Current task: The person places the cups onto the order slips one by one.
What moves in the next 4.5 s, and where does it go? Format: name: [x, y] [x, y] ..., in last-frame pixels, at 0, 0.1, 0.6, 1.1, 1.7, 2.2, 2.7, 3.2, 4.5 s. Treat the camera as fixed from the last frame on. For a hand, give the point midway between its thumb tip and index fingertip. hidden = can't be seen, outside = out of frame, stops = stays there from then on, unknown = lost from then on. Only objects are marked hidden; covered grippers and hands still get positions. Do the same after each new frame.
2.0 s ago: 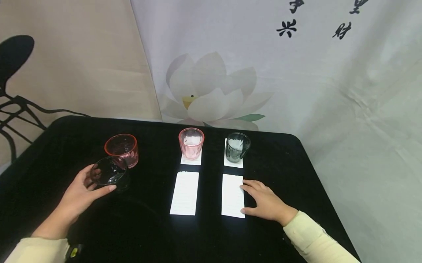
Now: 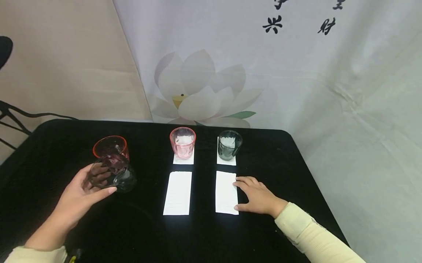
dark gray glass cup: [113, 175] [117, 175] [144, 173] [162, 172] [187, 175] [202, 175] [212, 174] [220, 178] [229, 182]
left hand: [104, 172] [108, 172] [135, 174] [155, 174] [180, 176] [195, 176] [204, 175] [211, 177] [221, 181]

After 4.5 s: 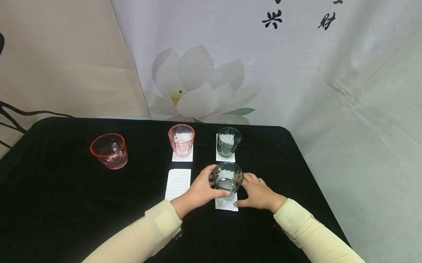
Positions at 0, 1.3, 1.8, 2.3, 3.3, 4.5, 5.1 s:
left hand: [220, 179] [224, 179] [223, 179] [211, 170] [165, 153] [100, 144] [89, 144]
right hand: [229, 190] [229, 190] [239, 184] [246, 174] [232, 162] [196, 166] [184, 174]

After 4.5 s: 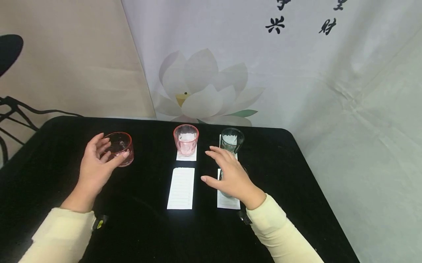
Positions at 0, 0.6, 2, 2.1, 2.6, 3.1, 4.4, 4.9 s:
pink glass cup: [118, 149] [118, 149] [117, 149] [117, 149] [118, 149] [118, 148] [121, 147] [127, 145]
left hand: [110, 142] [99, 142] unknown
right hand: [201, 164] [189, 172] [179, 189] [180, 189] [184, 190] stops

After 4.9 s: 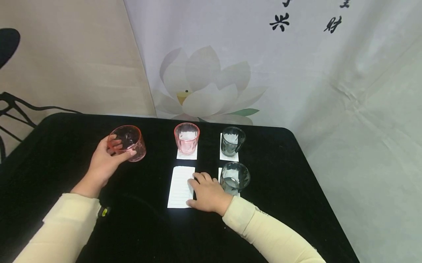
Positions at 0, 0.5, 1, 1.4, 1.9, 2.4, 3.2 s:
pink glass cup: [127, 143] [137, 145] [146, 150] [155, 155] [161, 161] [167, 166] hidden
left hand: [120, 142] [129, 144] [139, 150] [147, 155] [154, 160] [161, 165] unknown

